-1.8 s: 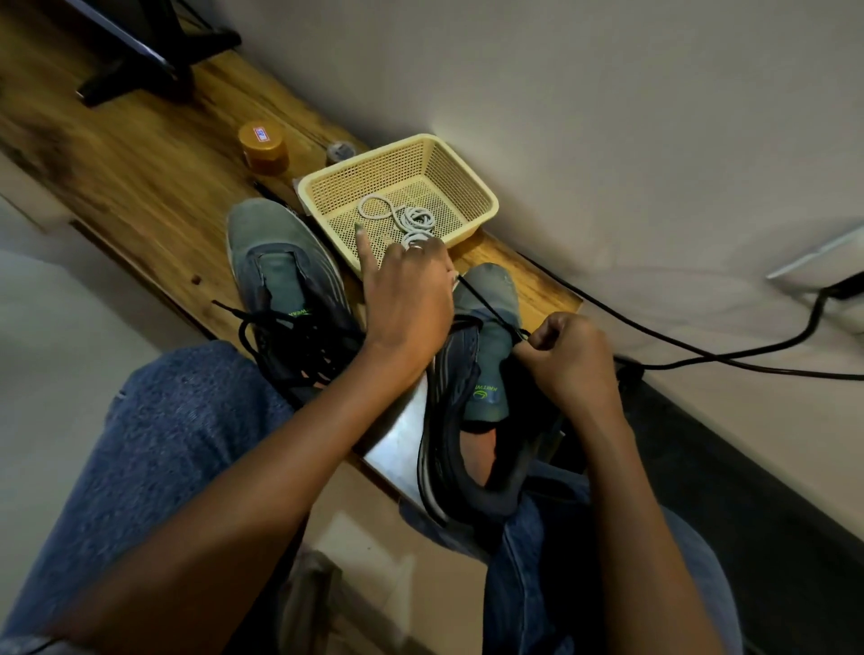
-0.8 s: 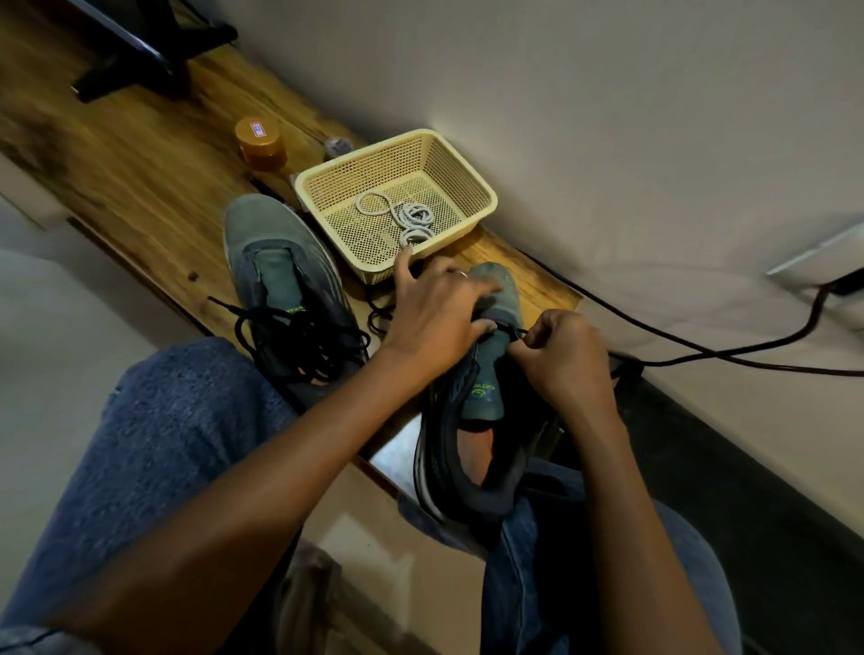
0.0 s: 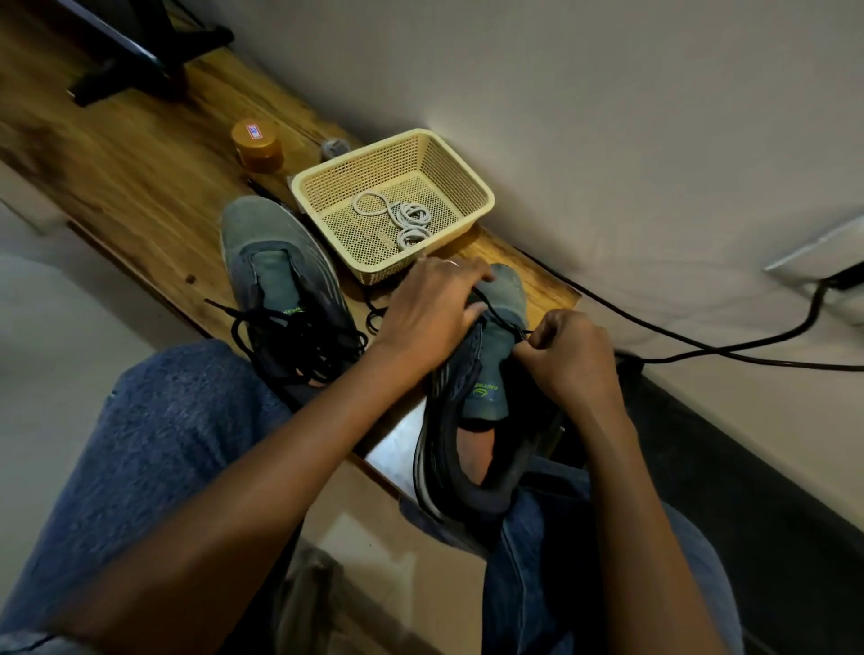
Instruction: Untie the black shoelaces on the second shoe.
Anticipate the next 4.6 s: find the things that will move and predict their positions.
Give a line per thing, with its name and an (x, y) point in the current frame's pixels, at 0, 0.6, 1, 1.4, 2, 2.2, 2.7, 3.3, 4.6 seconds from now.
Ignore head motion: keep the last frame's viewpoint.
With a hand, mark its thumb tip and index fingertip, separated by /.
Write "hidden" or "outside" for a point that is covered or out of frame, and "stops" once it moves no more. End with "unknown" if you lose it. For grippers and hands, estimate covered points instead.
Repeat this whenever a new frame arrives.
grey and black sneaker: (481, 401) (477, 395) (494, 392) (498, 400) (498, 388) (498, 384) (491, 396) (491, 401) (486, 406)
black shoelace: (494, 313) (492, 312) (463, 318) (415, 308) (423, 306) (433, 306) (451, 311) (446, 317) (465, 310)
left hand: (486, 296)/(488, 271) (481, 277)/(474, 277) (463, 258)/(456, 240) (512, 372)/(482, 323) (462, 373)/(477, 305) (459, 375)/(477, 323) (471, 380)/(480, 341) (472, 365)/(487, 343) (474, 360)/(483, 335)
right hand: (519, 343)/(532, 351) (516, 338)/(526, 342) (541, 347)/(558, 354) (505, 315)/(505, 306) (524, 292)/(517, 296) (544, 268)/(537, 269) (560, 289)/(575, 276) (515, 329)/(515, 334) (509, 334)/(510, 316)

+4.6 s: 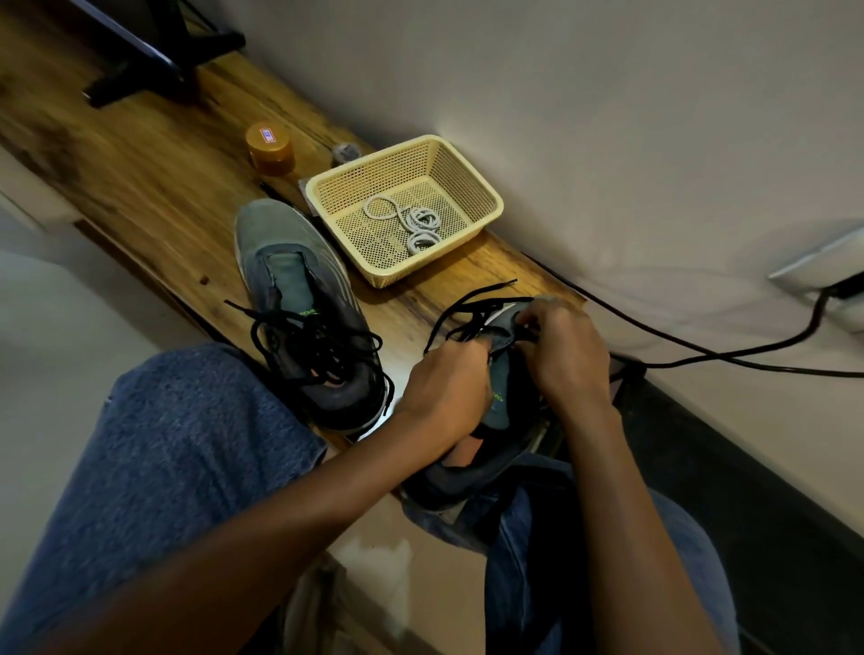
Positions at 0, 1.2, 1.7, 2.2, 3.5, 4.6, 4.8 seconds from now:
black shoelace: (475, 313) (493, 321) (514, 302) (483, 305) (472, 303) (464, 296) (468, 296)
left hand: (485, 362)/(493, 338) (485, 368)/(482, 349) (485, 368)/(481, 344) (484, 365)/(479, 348) (480, 362)/(470, 348) (475, 344)/(464, 340) (492, 328)/(466, 339)
right hand: (519, 337)/(519, 320) (522, 331)/(524, 318) (604, 257)/(610, 251) (506, 350)/(513, 321) (515, 332)/(516, 326) (541, 319)/(531, 295) (507, 334)/(513, 325)

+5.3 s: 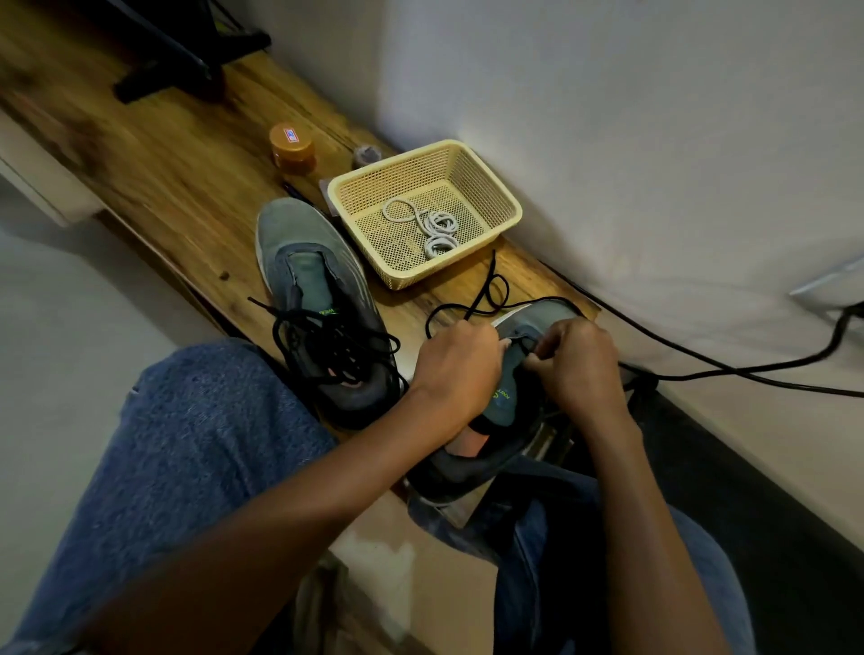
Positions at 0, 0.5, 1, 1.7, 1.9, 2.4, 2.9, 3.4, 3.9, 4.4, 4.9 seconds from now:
grey and black sneaker: (499, 409) (503, 405) (503, 406) (479, 408) stops
black shoelace: (489, 303) (501, 302) (499, 301) (506, 285) (491, 289) (443, 295) (472, 284) (462, 302) (476, 248) (468, 284) (463, 244)
left hand: (507, 330)/(478, 336) (509, 335)/(481, 340) (510, 335)/(486, 338) (504, 298)/(514, 287) (483, 292)/(496, 306) (443, 240)/(466, 227) (494, 239)/(518, 269) (466, 231)/(468, 269) (428, 173)/(508, 215) (455, 178)/(486, 299) (456, 170)/(494, 238)
right hand: (526, 356)/(534, 361) (586, 313)/(584, 318) (573, 322)/(573, 327) (502, 295)/(501, 304) (502, 280)/(502, 289) (439, 281)/(440, 312) (521, 231)/(502, 257) (467, 260)/(457, 268) (483, 270)/(474, 293) (506, 231)/(497, 251) (459, 275)/(464, 307)

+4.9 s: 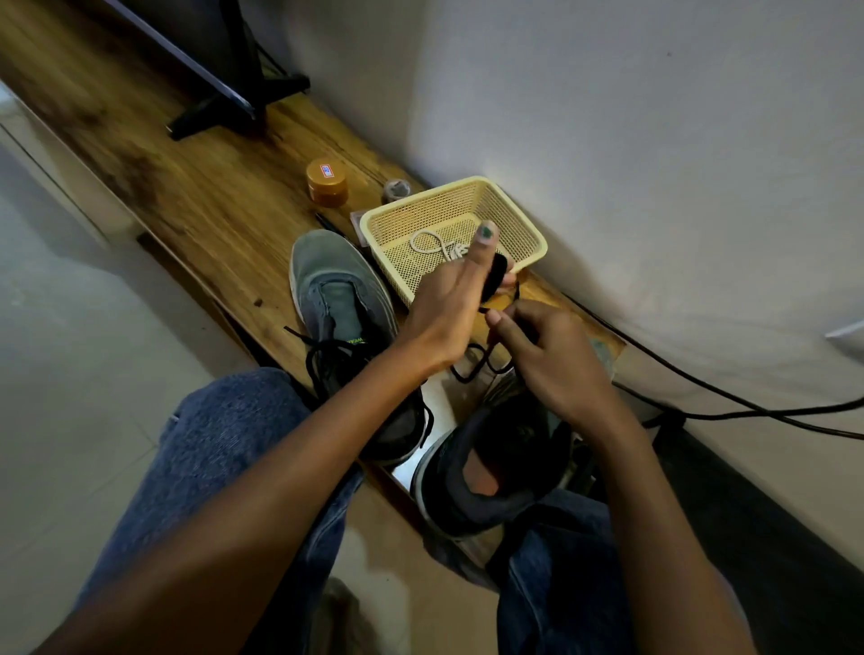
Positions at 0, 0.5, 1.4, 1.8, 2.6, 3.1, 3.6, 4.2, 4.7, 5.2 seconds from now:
black shoelace: (494, 281) (506, 291) (490, 287) (499, 306) (495, 284) (505, 334) (506, 312) (521, 324) (530, 317) (512, 310)
left hand: (495, 216)/(523, 275) (445, 210)/(536, 284) (446, 213)/(521, 274) (510, 227)/(507, 294) (491, 218)/(523, 270) (530, 280)/(535, 321) (515, 267)/(519, 291) (525, 292)/(522, 322) (530, 289)/(524, 309) (513, 276)/(521, 308)
right hand: (489, 310)/(492, 342) (534, 286)/(522, 322) (515, 301)/(508, 334) (506, 291)/(502, 313) (496, 309)/(493, 336) (541, 274)/(536, 284) (526, 297)/(510, 289) (527, 307)/(511, 317) (544, 310)/(525, 316) (531, 291)/(533, 286)

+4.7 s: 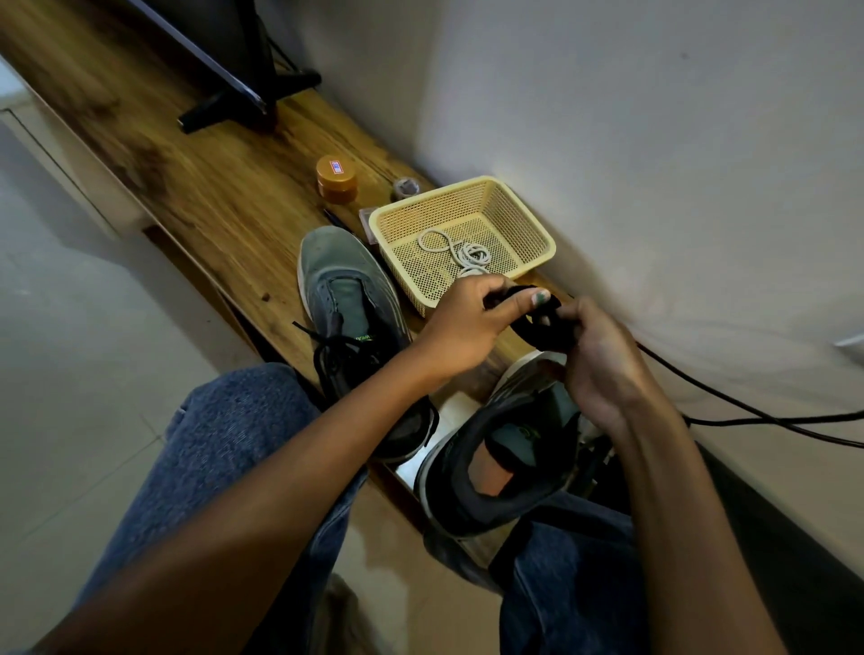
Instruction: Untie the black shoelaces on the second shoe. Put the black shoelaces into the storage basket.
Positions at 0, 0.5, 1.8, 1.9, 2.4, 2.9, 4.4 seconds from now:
black shoelace: (539, 319) (521, 311) (516, 308) (526, 311) (520, 306) (541, 311) (396, 249)
left hand: (540, 290)/(533, 311) (522, 277)/(530, 310) (520, 274)/(527, 302) (526, 281)/(536, 306) (523, 279)/(516, 300) (527, 291)/(519, 301) (388, 247)/(403, 242)
right hand: (553, 311)/(534, 318) (541, 293)/(543, 287) (564, 292)/(553, 304) (554, 294)/(544, 305) (543, 295)/(526, 294) (553, 286)/(531, 293) (403, 237)/(402, 253)

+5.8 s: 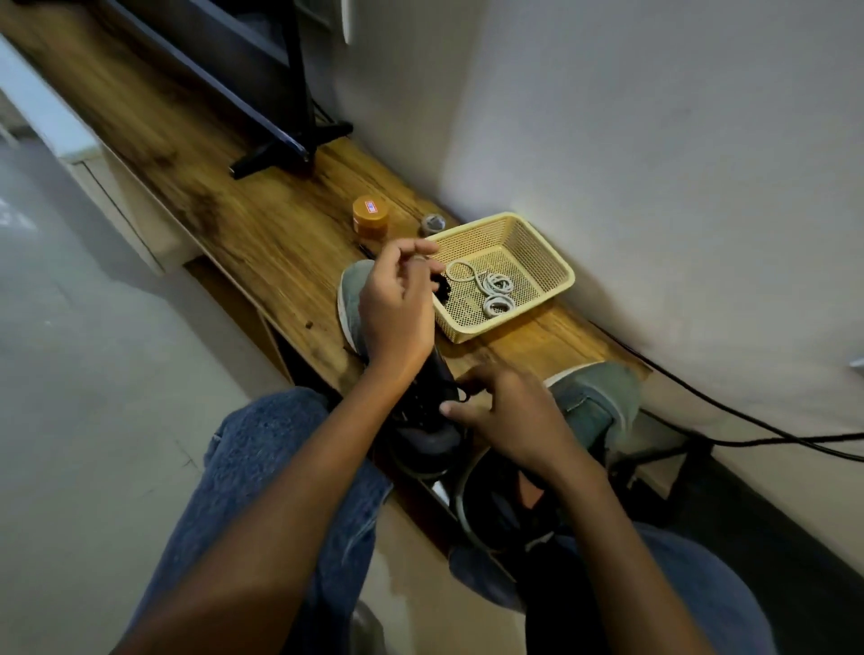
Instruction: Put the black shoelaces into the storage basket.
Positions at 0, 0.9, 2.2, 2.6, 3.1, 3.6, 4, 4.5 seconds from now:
black shoelace: (435, 385) (574, 294) (555, 341) (572, 321) (555, 320) (518, 321) (533, 353) (512, 311)
left hand: (415, 258)/(436, 248) (481, 244)/(506, 268) (525, 299)/(527, 229) (538, 316)/(547, 352) (545, 317)/(567, 335) (489, 249)/(512, 263) (556, 330)/(563, 364) (496, 252)/(527, 252)
right hand: (442, 401)/(454, 385) (630, 315)/(631, 314) (587, 333)/(561, 309) (593, 322)/(585, 314) (587, 314)/(601, 290) (522, 341)/(504, 368) (574, 308)/(563, 344) (517, 344)/(512, 381)

